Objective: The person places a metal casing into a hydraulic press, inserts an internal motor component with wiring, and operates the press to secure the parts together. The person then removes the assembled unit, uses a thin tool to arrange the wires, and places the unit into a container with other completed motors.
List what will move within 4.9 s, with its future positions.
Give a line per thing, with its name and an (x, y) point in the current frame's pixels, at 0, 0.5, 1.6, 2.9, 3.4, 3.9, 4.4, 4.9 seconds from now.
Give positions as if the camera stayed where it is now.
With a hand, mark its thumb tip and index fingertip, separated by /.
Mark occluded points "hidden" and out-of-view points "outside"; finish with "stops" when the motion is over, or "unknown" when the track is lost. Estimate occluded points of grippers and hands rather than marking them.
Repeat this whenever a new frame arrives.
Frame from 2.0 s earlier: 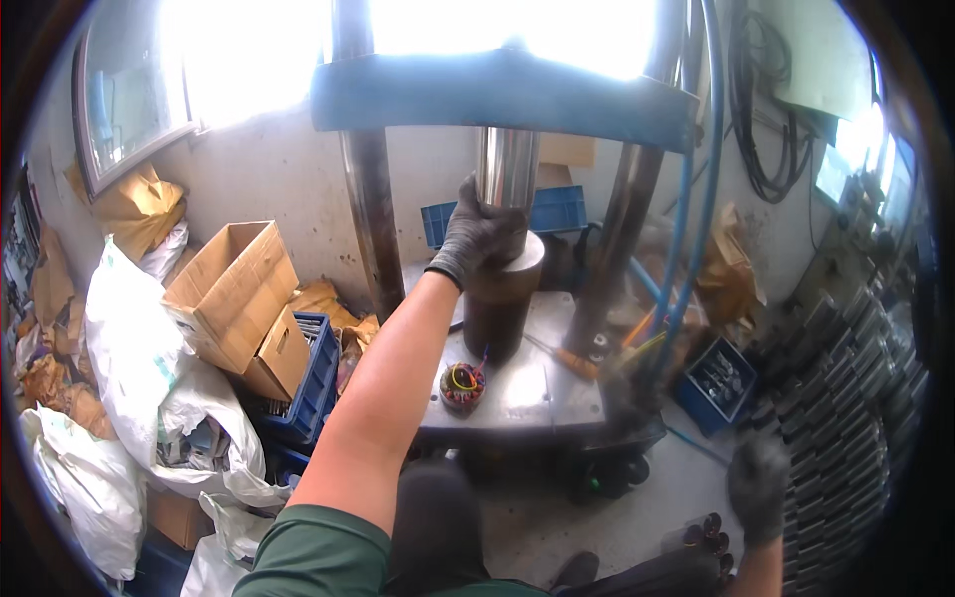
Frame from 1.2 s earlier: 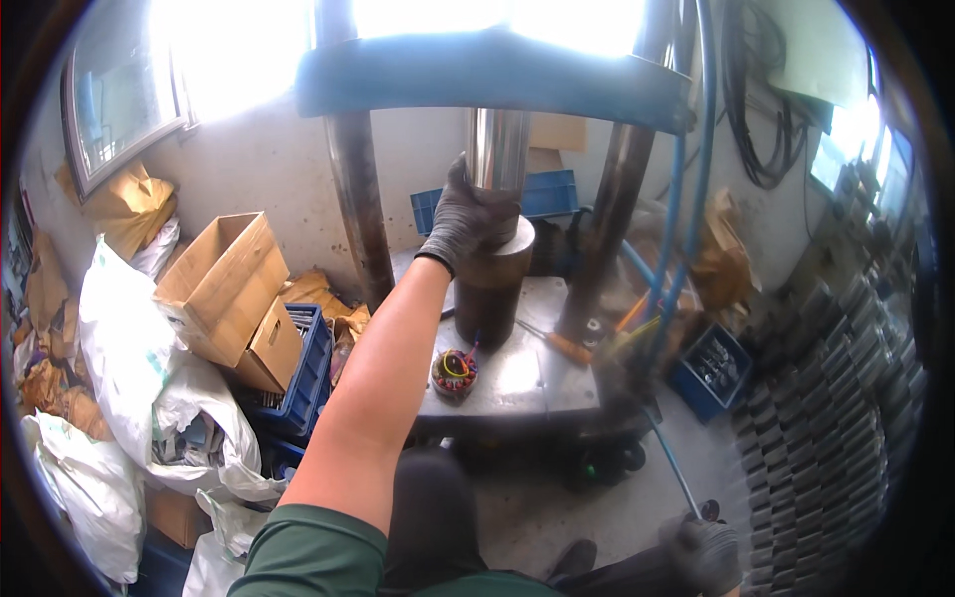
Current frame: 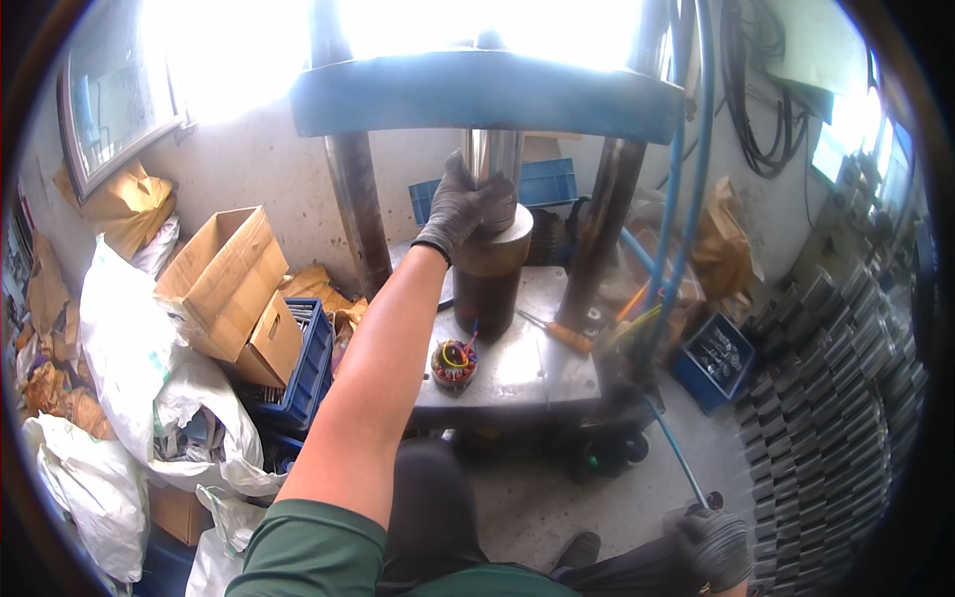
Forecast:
shiny steel motor casing: (492, 167) (493, 176) (497, 185) (496, 188) (491, 185) (507, 204) (516, 358) (474, 354)
blue press lever with metal ball knob: (677, 455) (680, 454) (689, 445) (693, 432) (722, 341) (729, 350) (697, 433) (697, 433)
left hand: (510, 180)/(479, 158) (516, 180)/(480, 155) (512, 192)/(481, 172) (511, 191)/(484, 172) (510, 194)/(469, 155) (531, 245)/(486, 195) (524, 358)/(518, 342) (482, 355)/(467, 337)
right hand: (678, 531)/(682, 527) (688, 532)/(689, 526) (708, 511)/(707, 503) (737, 468)/(731, 463) (753, 271)/(760, 290) (768, 299)/(771, 300) (663, 477)/(671, 461) (555, 392)/(563, 384)

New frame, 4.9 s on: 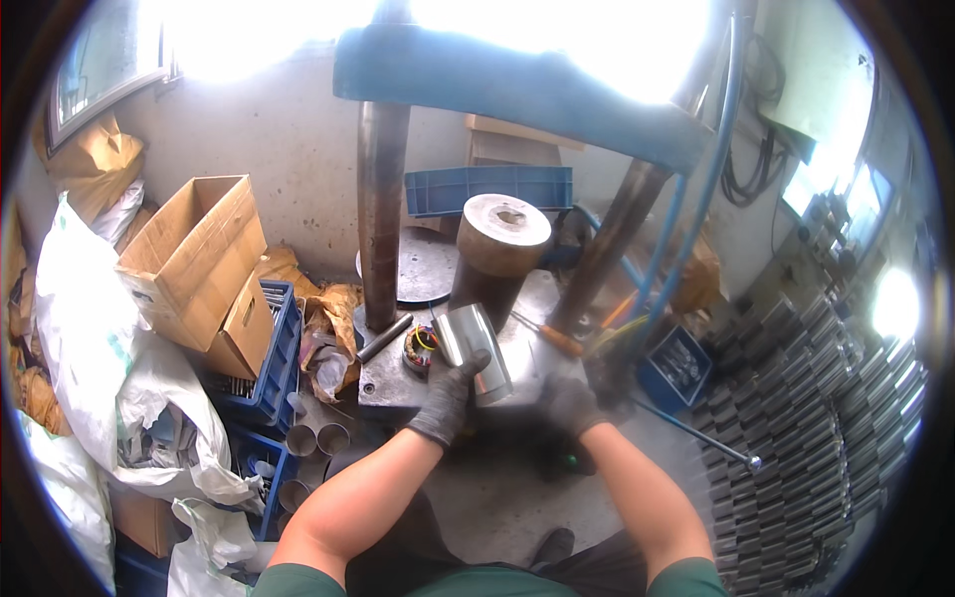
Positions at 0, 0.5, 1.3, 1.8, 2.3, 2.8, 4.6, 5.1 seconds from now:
shiny steel motor casing: (473, 354) (499, 366) (513, 359) (517, 363) (512, 368) (506, 375) outside outside
dull grey metal sleeve: hidden hidden hidden hidden (614, 369) (523, 198) stops
left hand: (486, 356)/(463, 336) (506, 367)/(496, 359) (503, 353)/(477, 320) (504, 350)/(488, 321) (500, 357)/(479, 329) (500, 352)/(481, 331) (469, 493)/(486, 480) (486, 481)/(489, 470)
right hand: (544, 393)/(550, 385) (532, 368)/(538, 352) (518, 399)/(529, 350) (529, 377)/(536, 350) (617, 388)/(608, 365) (506, 226)/(548, 200) (673, 574)/(669, 572) outside

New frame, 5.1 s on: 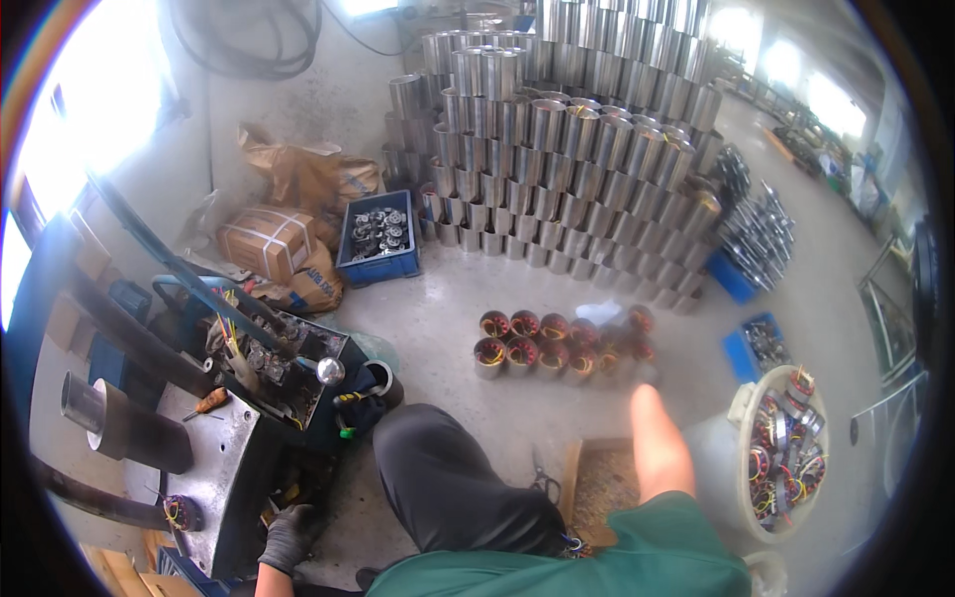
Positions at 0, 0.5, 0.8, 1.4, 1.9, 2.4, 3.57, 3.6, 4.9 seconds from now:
motor stator with copper coils and coloured wires: (182, 513) (182, 513) (180, 518) (207, 481) (256, 469) (262, 479) (239, 458) (239, 454) (267, 487)
left hand: (319, 524)/(314, 513) (284, 498)/(271, 486) (202, 505)/(184, 503) (227, 485)/(209, 476) (258, 473)/(244, 461) (264, 472)/(255, 468) (258, 484)/(255, 471) (264, 483)/(259, 471) (285, 480)/(258, 461)
right hand: (631, 357)/(631, 356) (555, 353)/(550, 353) (346, 452)/(323, 448) (248, 469)/(245, 468) (254, 442)/(257, 453) (265, 464)/(267, 452) (242, 451)/(246, 436) (241, 457)/(247, 436) (279, 513)/(257, 460)

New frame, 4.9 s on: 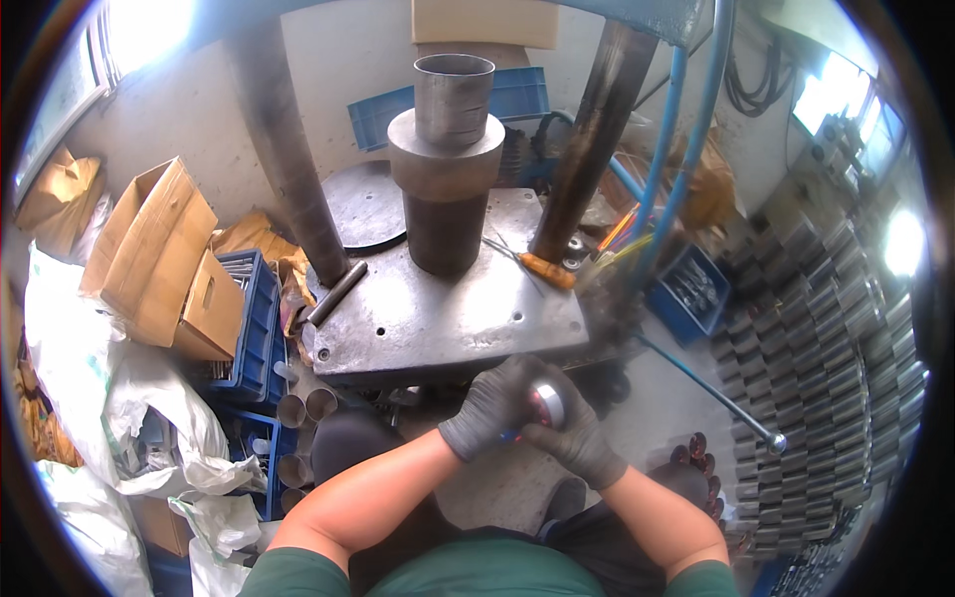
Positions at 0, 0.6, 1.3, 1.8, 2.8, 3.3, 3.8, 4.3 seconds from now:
motor stator with copper coils and coloured wires: (543, 404) (546, 402) (573, 387) (565, 396) (456, 297) (441, 295) (461, 316) (483, 336)
left hand: (541, 405)/(541, 367) (543, 405)/(543, 368) (562, 415)/(554, 350) (566, 414)/(557, 354) (415, 297)/(462, 281) (386, 290)/(466, 280) (409, 306)/(492, 309) (434, 319)/(512, 325)
right hand: (525, 434)/(546, 367) (528, 437)/(546, 364) (572, 411)/(577, 344) (578, 425)/(563, 355) (536, 331)/(538, 308) (540, 357)/(528, 330) (571, 330)/(569, 324) (578, 370)/(577, 363)

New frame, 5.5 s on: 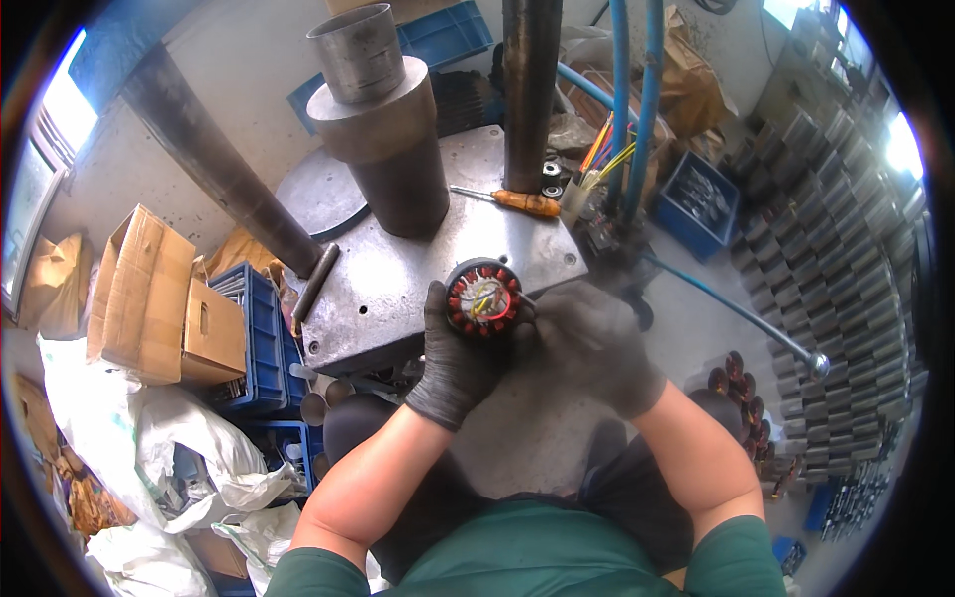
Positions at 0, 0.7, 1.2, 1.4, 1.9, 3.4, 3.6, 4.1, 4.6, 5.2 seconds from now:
motor stator with copper coils and coloured wires: (483, 297) (484, 299) (494, 299) (483, 296) (481, 294) (482, 293) (487, 288) (483, 293) (466, 288) (447, 273)
thin metal pick: (549, 313) (569, 309) (569, 319) (601, 306) (585, 326) (540, 364) (530, 354) (584, 321) hidden hidden
left hand: (423, 282)/(504, 280) (433, 285)/(515, 290) (440, 281)/(516, 285) (427, 283)/(510, 286) (425, 286)/(510, 278) (423, 285)/(508, 275) (431, 279)/(514, 275) (424, 282)/(510, 277) (404, 282)/(492, 265) (382, 273)/(474, 252)
right hand: (549, 319)/(548, 310) (557, 311)/(553, 305) (567, 319)/(564, 311) (591, 307)/(591, 301) (577, 327)/(576, 319) (538, 363)/(533, 350) (523, 354)/(520, 341) (572, 327)/(575, 316) (530, 296)/(529, 274) (504, 279)/(505, 242)

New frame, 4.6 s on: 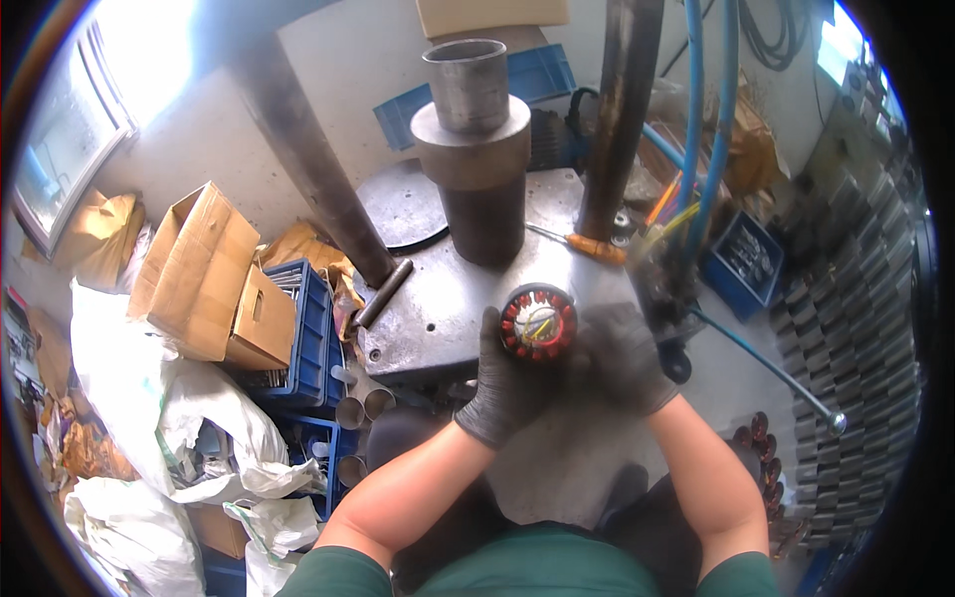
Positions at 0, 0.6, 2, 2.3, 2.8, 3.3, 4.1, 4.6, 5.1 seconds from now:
motor stator with copper coils and coloured wires: (537, 322) (508, 309) (556, 324) (531, 54) (469, 28) (466, 37) stops
blue press lever with metal ball knob: (768, 364) (768, 364) (768, 278) (755, 288) (740, 293) (746, 304) (757, 340) (757, 340) hidden
left hand: (480, 308)/(562, 305) (460, 297)/(549, 291) (563, 334)/(526, 271) (526, 116)/(474, 49) (487, 58)/(448, 43) (483, 68)/(440, 46) (449, 122)/(384, 94) (353, 422)/(340, 416) (407, 458)/(388, 458)
right hand: (589, 338)/(592, 317) (566, 319)/(571, 284) (829, 240)/(840, 222) (818, 250)/(840, 230) (809, 250)/(841, 236) (827, 264)/(836, 247) (824, 301)/(838, 263) (805, 366)/(808, 325) (807, 375)/(806, 341)

